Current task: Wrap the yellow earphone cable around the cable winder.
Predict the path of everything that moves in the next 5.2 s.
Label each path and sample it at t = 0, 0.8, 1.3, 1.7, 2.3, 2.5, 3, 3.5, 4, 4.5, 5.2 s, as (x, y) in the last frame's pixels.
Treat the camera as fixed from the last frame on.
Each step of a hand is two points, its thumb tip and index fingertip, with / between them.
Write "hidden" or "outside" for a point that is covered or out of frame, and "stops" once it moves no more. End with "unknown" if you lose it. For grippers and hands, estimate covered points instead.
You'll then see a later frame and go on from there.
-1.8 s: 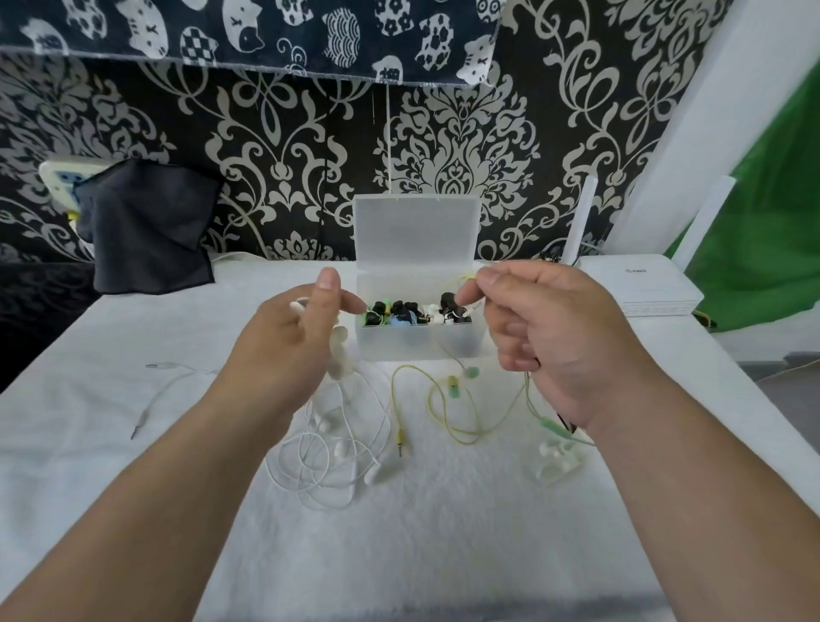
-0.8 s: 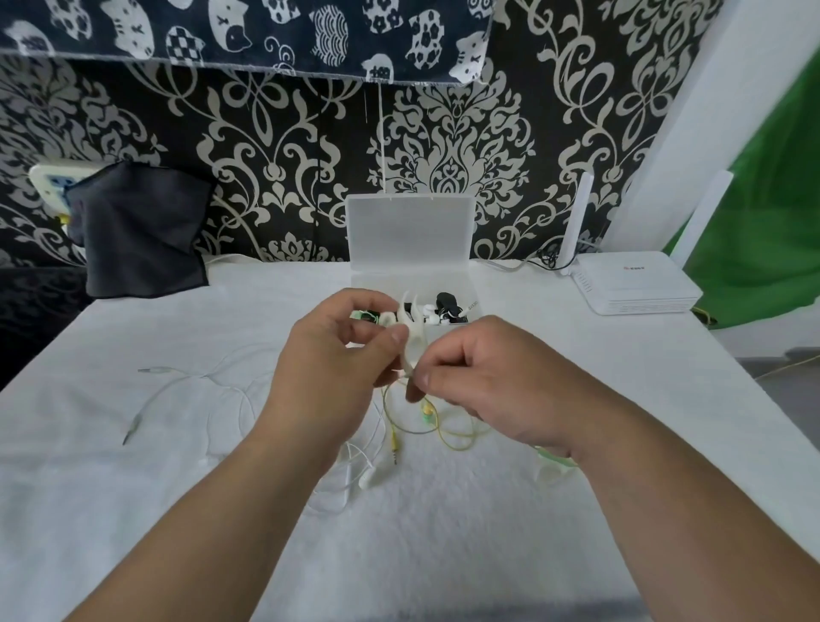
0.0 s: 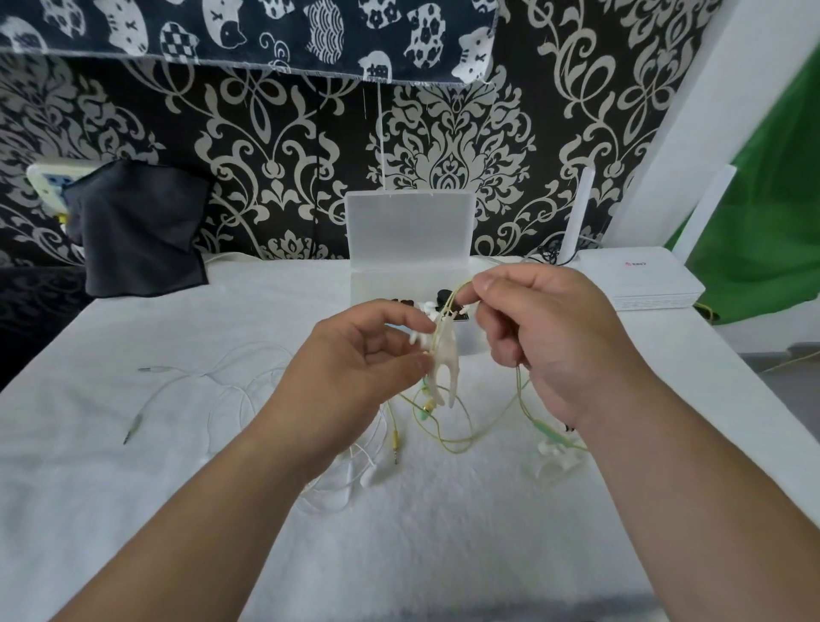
white cable winder: (442, 353) (423, 338) (428, 336) (449, 369) (452, 381) (446, 382) (434, 344) (375, 280) (363, 306) (449, 382) (405, 335)
yellow earphones with green earbuds: (448, 404) (446, 374) (443, 382) (457, 391) (462, 392) (463, 386) (451, 371) (414, 378) (403, 387) (452, 396) (414, 377)
left hand: (433, 364)/(436, 333) (403, 350)/(414, 329) (413, 349)/(423, 324) (432, 366)/(446, 350) (437, 396)/(448, 371) (428, 383)/(453, 372) (414, 335)/(449, 331) (376, 298)/(365, 268) (349, 320)/(362, 295) (437, 392)/(453, 375) (392, 349)/(403, 321)
right hand: (478, 283)/(462, 305) (576, 210)/(562, 228) (560, 214)/(552, 236) (548, 232)/(531, 248) (578, 238)/(565, 252) (580, 247)/(568, 261) (556, 288)/(545, 305) (445, 398)/(452, 430) (423, 413)/(450, 463) (517, 271)/(504, 302) (418, 389)/(425, 434)

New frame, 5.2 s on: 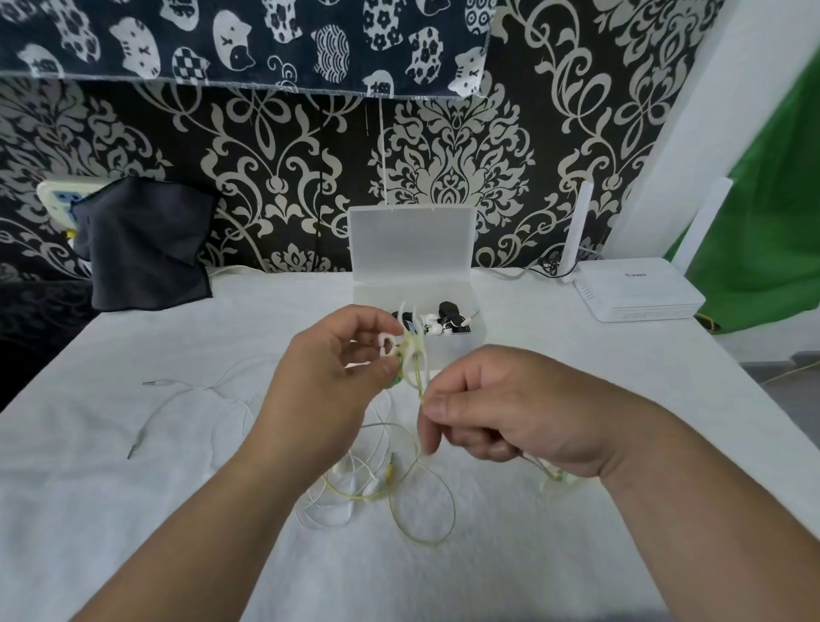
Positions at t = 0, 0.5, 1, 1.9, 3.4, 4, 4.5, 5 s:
white cable winder: (407, 349) (445, 392) (413, 344) (441, 389) (443, 378) (387, 340) (392, 354) (409, 369)
yellow earphones with green earbuds: (416, 391) (441, 410) (417, 367) (445, 402) (449, 384) (394, 352) (398, 358) (414, 372)
left hand: (394, 363)/(405, 336) (424, 401)/(445, 385) (406, 358)/(408, 333) (412, 404)/(438, 385) (430, 394)/(438, 373) (373, 354)/(385, 333) (373, 358)/(396, 343) (394, 369)/(416, 359)
right hand: (420, 403)/(428, 449) (475, 329)/(471, 363) (420, 385)/(418, 430) (462, 328)/(462, 339) (464, 331)/(456, 338) (415, 398)/(405, 434) (447, 368)/(446, 405) (432, 387)/(426, 417)

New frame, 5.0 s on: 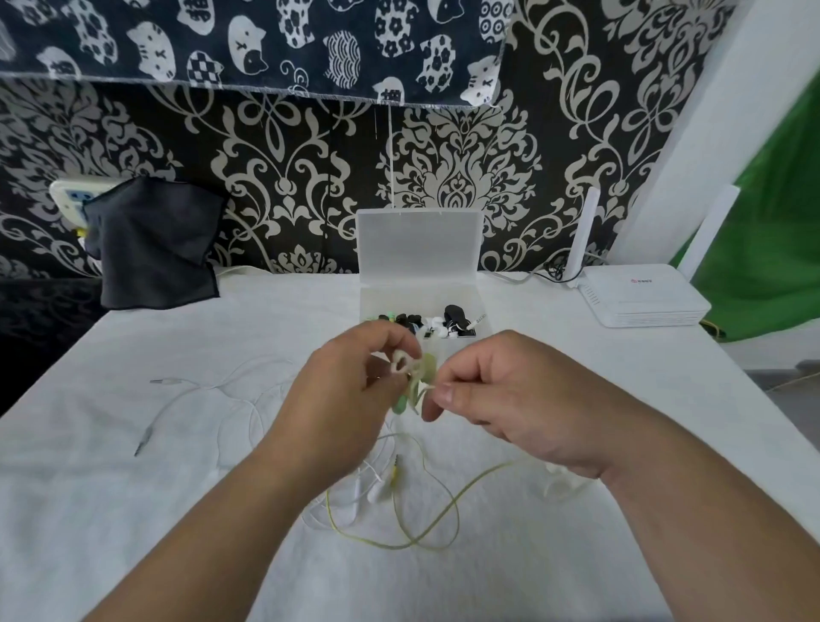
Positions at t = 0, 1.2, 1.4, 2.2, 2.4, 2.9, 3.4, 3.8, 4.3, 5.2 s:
white cable winder: (416, 372) (398, 340) (405, 355) (455, 403) (458, 376) (401, 341) (450, 391) (431, 345) (403, 339) (441, 355)
yellow earphones with green earbuds: (422, 375) (405, 345) (411, 356) (461, 405) (465, 378) (407, 342) (457, 394) (437, 348) (408, 340) (445, 358)
left hand: (401, 372)/(424, 362) (382, 354)/(394, 332) (385, 364)/(406, 348) (428, 402)/(458, 392) (435, 388)/(452, 371) (383, 351)/(400, 330) (424, 389)/(450, 384) (415, 360)/(425, 337) (386, 349)/(398, 329) (431, 369)/(433, 347)
right hand: (439, 390)/(433, 420) (424, 388)/(420, 429) (430, 374)/(423, 410) (495, 313)/(482, 340) (477, 343)/(468, 370) (417, 394)/(417, 435) (483, 318)/(478, 351) (436, 365)/(437, 416) (416, 393)/(413, 437) (455, 344)/(451, 385)

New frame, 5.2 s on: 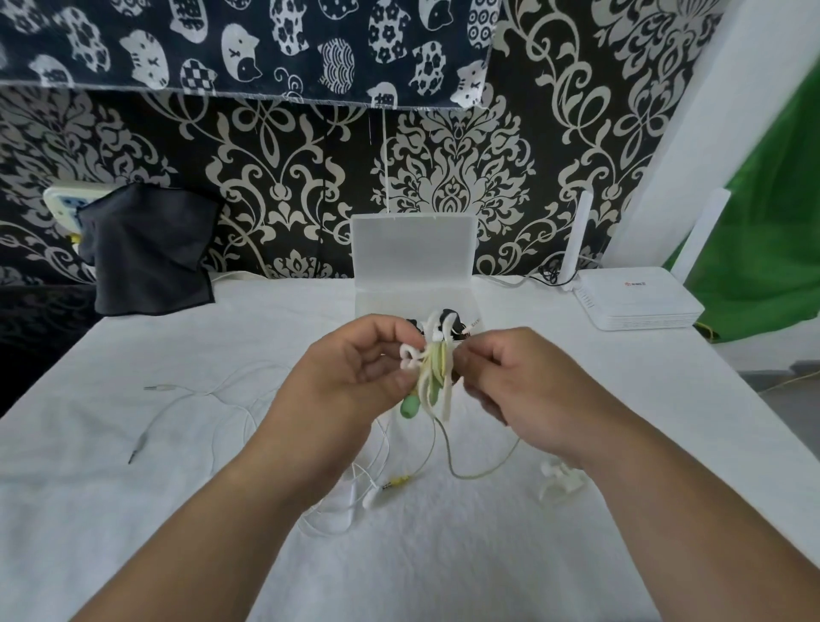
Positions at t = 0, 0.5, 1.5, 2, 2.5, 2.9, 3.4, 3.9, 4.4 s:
white cable winder: (434, 360) (396, 336) (422, 382) (446, 377) (395, 338) (401, 350) (444, 386) (423, 389) (452, 399)
yellow earphones with green earbuds: (439, 363) (400, 340) (430, 383) (451, 378) (399, 340) (408, 350) (450, 388) (422, 399) (458, 400)
left hand: (425, 374)/(427, 352) (379, 347)/(394, 325) (398, 380)/(422, 372) (422, 386)/(441, 364) (379, 350)/(391, 324) (384, 355)/(404, 337) (417, 391)/(440, 375) (416, 384)/(426, 365) (430, 401)/(447, 391)
right hand: (449, 349)/(445, 390) (412, 386)/(402, 423) (465, 326)/(456, 358) (461, 330)/(457, 360) (414, 403)/(418, 439) (414, 370)/(419, 423) (468, 319)/(468, 342) (423, 371)/(424, 393) (477, 313)/(468, 331)

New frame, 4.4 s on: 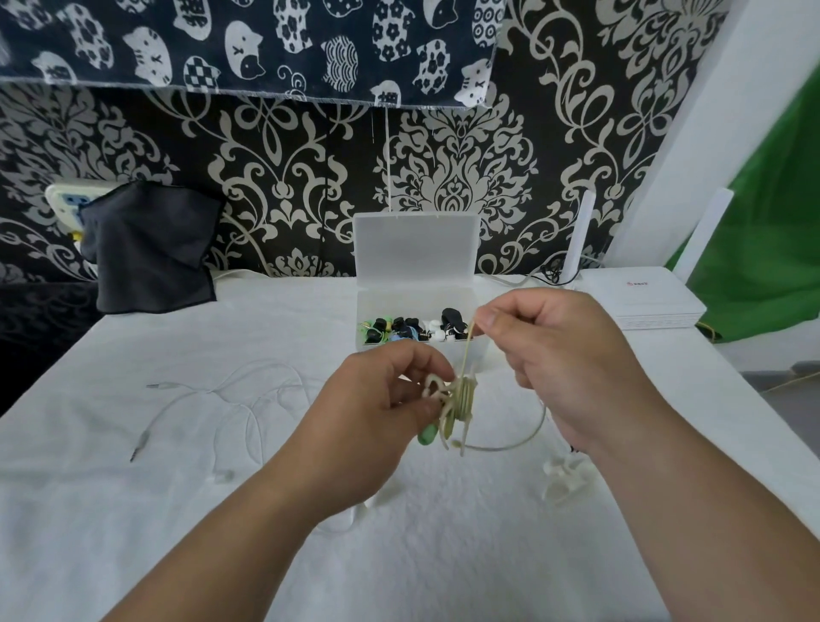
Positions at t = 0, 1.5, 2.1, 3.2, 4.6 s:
white cable winder: (455, 398) (431, 392) (438, 360) (422, 381) (435, 386)
yellow earphones with green earbuds: (461, 399) (436, 394) (441, 362) (427, 381) (429, 398)
left hand: (432, 400)/(450, 390) (410, 385)/(439, 379) (425, 376)/(433, 355) (402, 377)/(432, 333) (431, 388)/(457, 379)
right hand: (480, 312)/(471, 330) (450, 350)/(447, 392) (449, 348)/(440, 382) (441, 349)/(455, 360) (457, 343)/(443, 362)

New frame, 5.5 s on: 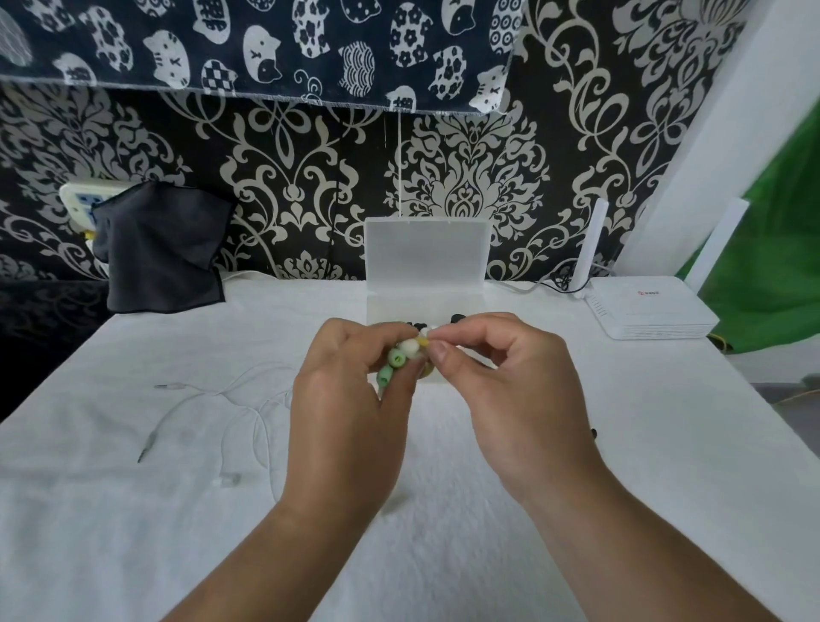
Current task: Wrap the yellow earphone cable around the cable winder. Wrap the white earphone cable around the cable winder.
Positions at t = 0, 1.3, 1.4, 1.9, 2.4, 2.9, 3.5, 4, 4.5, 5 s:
white cable winder: (414, 349) (437, 381) (421, 385) (450, 321) (426, 327) (432, 331) stops
yellow earphones with green earbuds: (405, 359) (434, 406) (422, 407) (452, 329) (418, 334) (424, 338) stops
white earphones: (250, 423) (250, 423) (250, 423) (250, 423) (250, 423) (327, 473) (414, 462) (419, 458) (376, 458) (412, 484)
left hand: (424, 352)/(429, 331) (417, 383)/(414, 366) (405, 386)/(402, 373) (332, 358)/(339, 342) (269, 354)/(274, 336) (334, 401)/(344, 399) (340, 304)/(351, 336) (300, 266)/(279, 312) (301, 275)/(312, 303) (394, 305)/(388, 368)
right hand: (429, 345)/(424, 335) (441, 400)/(443, 370) (426, 397)/(423, 382) (447, 326)/(455, 316) (440, 328)/(443, 343) (390, 440)/(392, 437) (513, 373)/(512, 387) (521, 354)/(513, 391) (485, 482)/(477, 477) (399, 413)/(387, 413)

